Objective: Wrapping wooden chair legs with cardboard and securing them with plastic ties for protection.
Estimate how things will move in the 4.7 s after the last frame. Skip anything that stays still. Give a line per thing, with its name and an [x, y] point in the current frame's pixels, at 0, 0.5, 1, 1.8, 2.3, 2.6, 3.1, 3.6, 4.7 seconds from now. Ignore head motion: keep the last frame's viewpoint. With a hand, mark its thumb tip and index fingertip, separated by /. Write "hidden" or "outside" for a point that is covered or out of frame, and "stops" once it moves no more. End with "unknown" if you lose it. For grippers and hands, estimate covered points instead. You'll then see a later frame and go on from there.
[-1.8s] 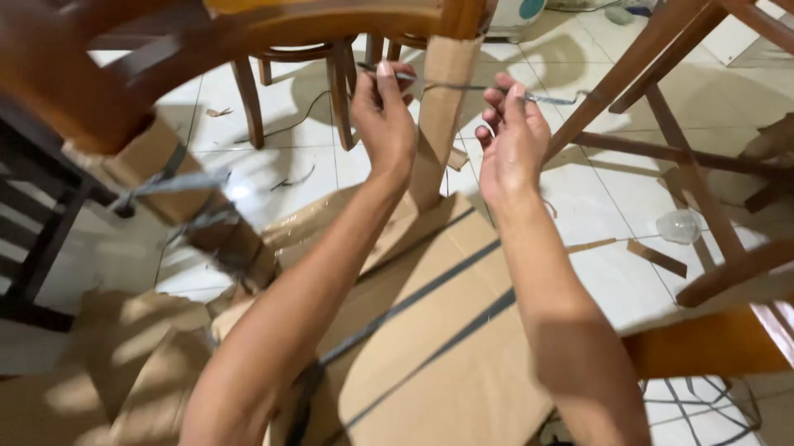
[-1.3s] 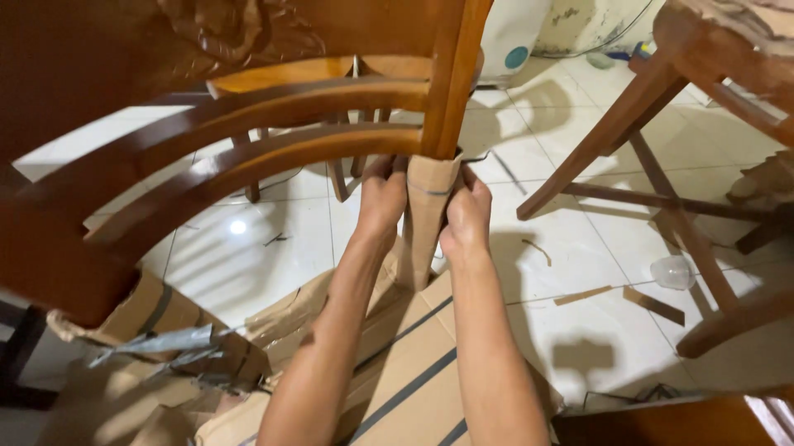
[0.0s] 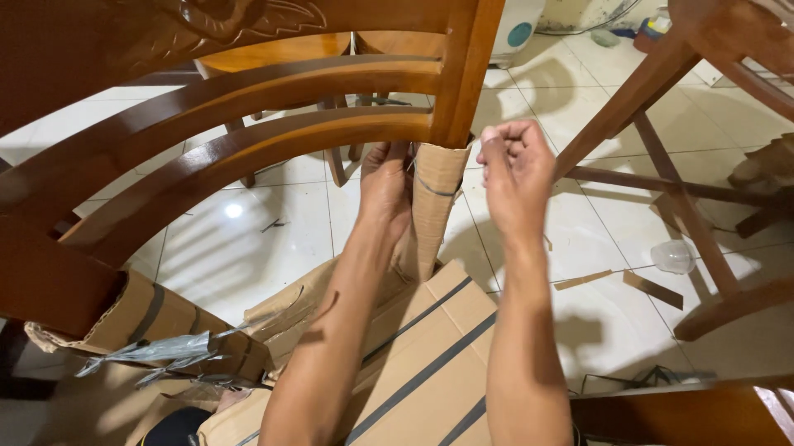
dark grey plastic tie: [435, 191] [427, 172] [417, 174] [493, 139] [486, 136] [465, 177] [428, 201] [434, 135] [443, 196]
left hand: [408, 138]/[404, 131] [388, 138]/[383, 149] [389, 149]/[368, 150] [399, 155]/[407, 155] [400, 151]/[410, 151] [403, 148]/[406, 145] [408, 153]/[399, 146] [417, 177]/[409, 163] [414, 175]/[406, 196]
right hand: [488, 131]/[490, 131] [433, 193]/[428, 171] [429, 183]/[437, 180] [484, 154]/[482, 154] [487, 149]/[482, 145] [501, 164]/[503, 161] [430, 186]/[432, 179] [442, 145]/[428, 154] [445, 212]/[424, 213]

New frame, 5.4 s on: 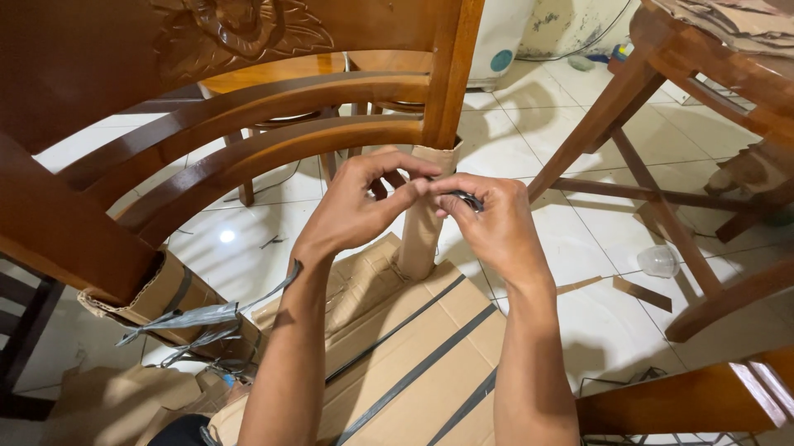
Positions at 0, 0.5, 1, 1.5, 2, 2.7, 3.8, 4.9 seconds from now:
dark grey plastic tie: [457, 195] [433, 179] [434, 200] [442, 197] [424, 186] [432, 189] [441, 178] [458, 181]
left hand: [420, 187]/[435, 174] [414, 171]/[417, 173] [420, 183]/[425, 191] [430, 182]/[409, 228] [417, 197]/[407, 200] [416, 182]/[416, 200] [414, 156]/[423, 185] [425, 162]/[427, 185]
right hand: [442, 202]/[425, 193] [454, 177]/[443, 170] [443, 197]/[434, 194] [438, 194]/[441, 192] [445, 196]/[449, 193] [436, 202]/[444, 199] [503, 154]/[482, 161] [439, 171]/[429, 175]

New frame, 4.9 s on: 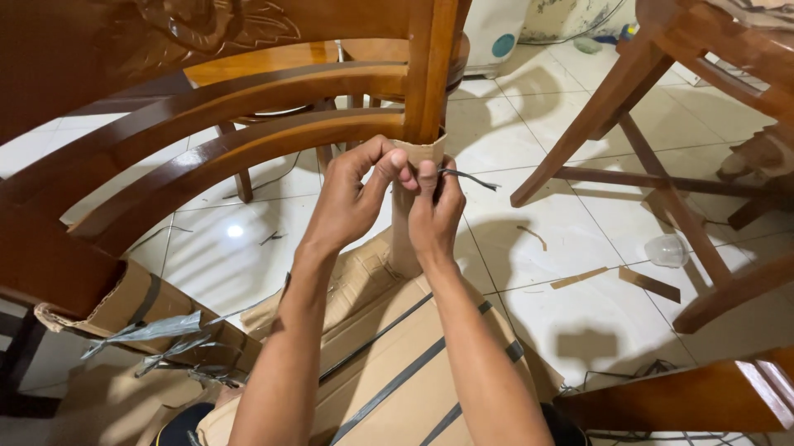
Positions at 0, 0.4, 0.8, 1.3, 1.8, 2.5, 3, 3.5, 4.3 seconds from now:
dark grey plastic tie: [444, 172] [423, 171] [428, 173] [420, 166] [420, 167] [420, 169] [419, 167] [425, 174] [424, 179]
left hand: [405, 154]/[409, 178] [404, 150]/[410, 176] [400, 147]/[410, 171] [388, 165]/[399, 164] [387, 167]/[400, 165] [391, 167]/[399, 172] [454, 167]/[397, 153] [401, 165]/[406, 171] [369, 143]/[396, 170]
right hand: [424, 163]/[416, 167] [449, 157]/[411, 180] [453, 146]/[412, 151] [460, 148]/[424, 159] [460, 144]/[423, 158] [456, 148]/[425, 151] [462, 148]/[428, 175] [470, 144]/[433, 174] [481, 151]/[449, 161]

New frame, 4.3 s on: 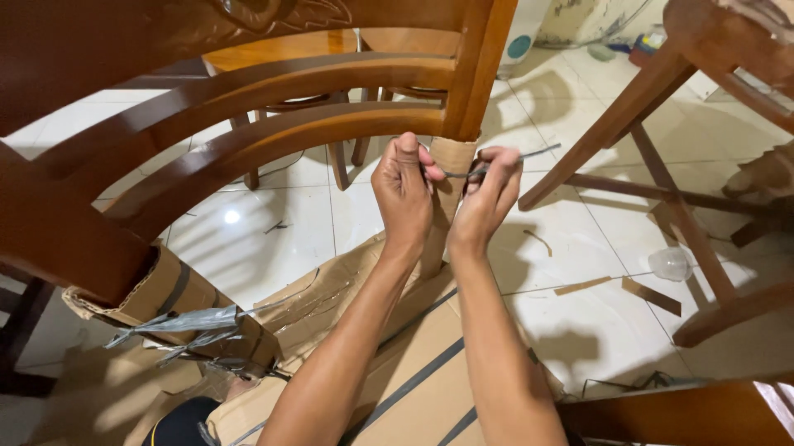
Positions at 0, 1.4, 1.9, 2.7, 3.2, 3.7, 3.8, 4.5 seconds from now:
dark grey plastic tie: [457, 175] [461, 170] [457, 167] [454, 167] [447, 165] [474, 165] [470, 170] [472, 180]
left hand: [406, 133]/[430, 164] [446, 162]/[447, 167] [440, 159]/[441, 162] [434, 161]/[437, 165] [464, 180]/[462, 176] [456, 167]/[463, 161] [447, 180]/[459, 168] [460, 174]/[454, 171]
right hand: [517, 150]/[482, 158] [510, 153]/[480, 162] [465, 170]/[465, 162] [489, 162]/[481, 164] [463, 173]/[452, 164] [464, 173]/[457, 175] [462, 175]/[461, 171] [473, 166]/[475, 158]

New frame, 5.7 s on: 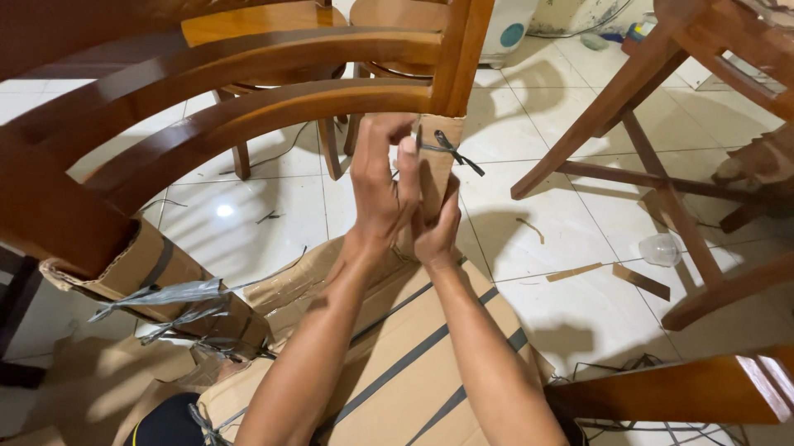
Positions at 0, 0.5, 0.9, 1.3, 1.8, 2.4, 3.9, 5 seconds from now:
left hand: [408, 140]/[416, 114] [467, 172]/[437, 161] [463, 158]/[438, 139] [439, 318]/[384, 247] outside outside outside outside
right hand: [410, 199]/[432, 173] [399, 205]/[417, 179] [398, 216]/[411, 183] [512, 376]/[513, 347] outside outside outside outside

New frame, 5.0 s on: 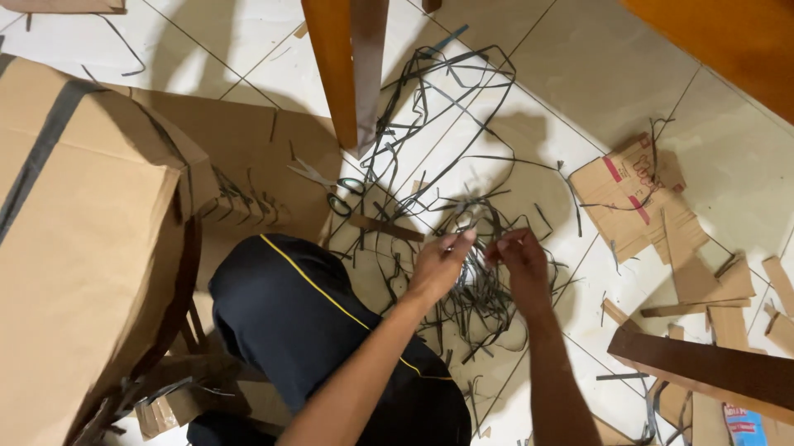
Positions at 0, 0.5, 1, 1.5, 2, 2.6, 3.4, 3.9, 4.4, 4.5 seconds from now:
dark grey plastic tie: [474, 243] [419, 202] [150, 152] outside outside outside outside outside outside outside
left hand: [473, 235]/[469, 240] [384, 170]/[395, 163] outside outside outside outside outside outside outside outside
right hand: [502, 241]/[501, 245] [463, 232]/[456, 232] [391, 182]/[368, 189] outside outside outside outside outside outside outside

